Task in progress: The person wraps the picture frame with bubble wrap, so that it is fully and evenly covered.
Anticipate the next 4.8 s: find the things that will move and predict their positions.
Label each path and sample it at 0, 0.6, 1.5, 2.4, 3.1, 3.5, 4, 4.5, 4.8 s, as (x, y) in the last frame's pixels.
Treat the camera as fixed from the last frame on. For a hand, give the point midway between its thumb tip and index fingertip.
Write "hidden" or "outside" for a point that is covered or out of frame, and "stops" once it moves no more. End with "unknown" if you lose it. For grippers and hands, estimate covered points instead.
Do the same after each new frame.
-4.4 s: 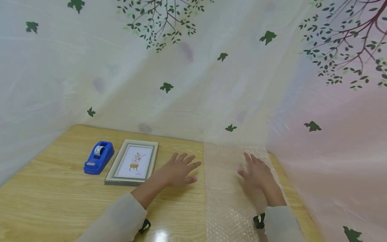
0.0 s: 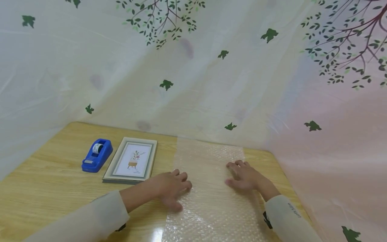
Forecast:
clear bubble wrap sheet: (210, 187) (204, 185) (200, 182) (198, 180) (199, 180) stops
left hand: (187, 200) (178, 196) (172, 191) (171, 188) (176, 195) (178, 198) (185, 202) (188, 206) (189, 206)
right hand: (228, 173) (223, 173) (222, 172) (219, 171) (218, 168) (217, 168) stops

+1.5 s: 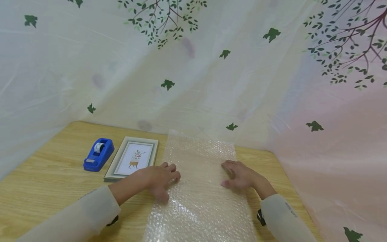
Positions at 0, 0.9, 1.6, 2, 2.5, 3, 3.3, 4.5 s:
left hand: (173, 190) (172, 188) (177, 195) (179, 197) (186, 202) (189, 206) (190, 206) (189, 214)
right hand: (223, 172) (220, 171) (219, 168) stops

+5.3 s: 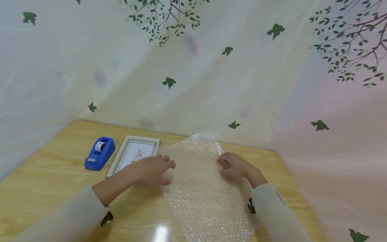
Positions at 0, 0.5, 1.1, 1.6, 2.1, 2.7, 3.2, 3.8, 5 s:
cream picture frame with plant print: (135, 159) (135, 159) (135, 159) (135, 158) (135, 158) (135, 159) (135, 158) (134, 156) (125, 146)
left hand: (173, 174) (146, 145) (132, 137) (131, 140) (131, 139) (130, 140) (130, 141) (133, 132) (121, 113)

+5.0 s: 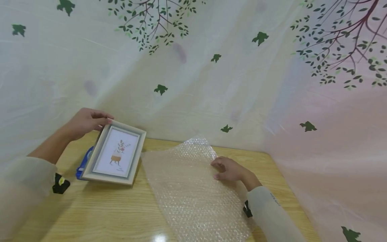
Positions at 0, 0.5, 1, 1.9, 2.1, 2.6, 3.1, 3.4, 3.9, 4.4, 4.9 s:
cream picture frame with plant print: (116, 153) (116, 144) (124, 143) (148, 151) (155, 153) (170, 161) (179, 170) (181, 174) (189, 170) (193, 177) (191, 182)
left hand: (113, 120) (108, 111) (115, 110) (140, 118) (146, 121) (162, 128) (172, 138) (175, 141) (180, 137) (184, 144) (183, 150)

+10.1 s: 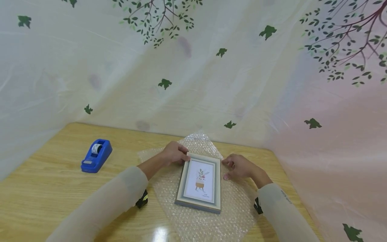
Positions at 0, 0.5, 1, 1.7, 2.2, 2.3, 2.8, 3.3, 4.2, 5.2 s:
right hand: (224, 170) (224, 170) (223, 170) (223, 170) (224, 170) (224, 170) (224, 170) (223, 170) (249, 183) (250, 176)

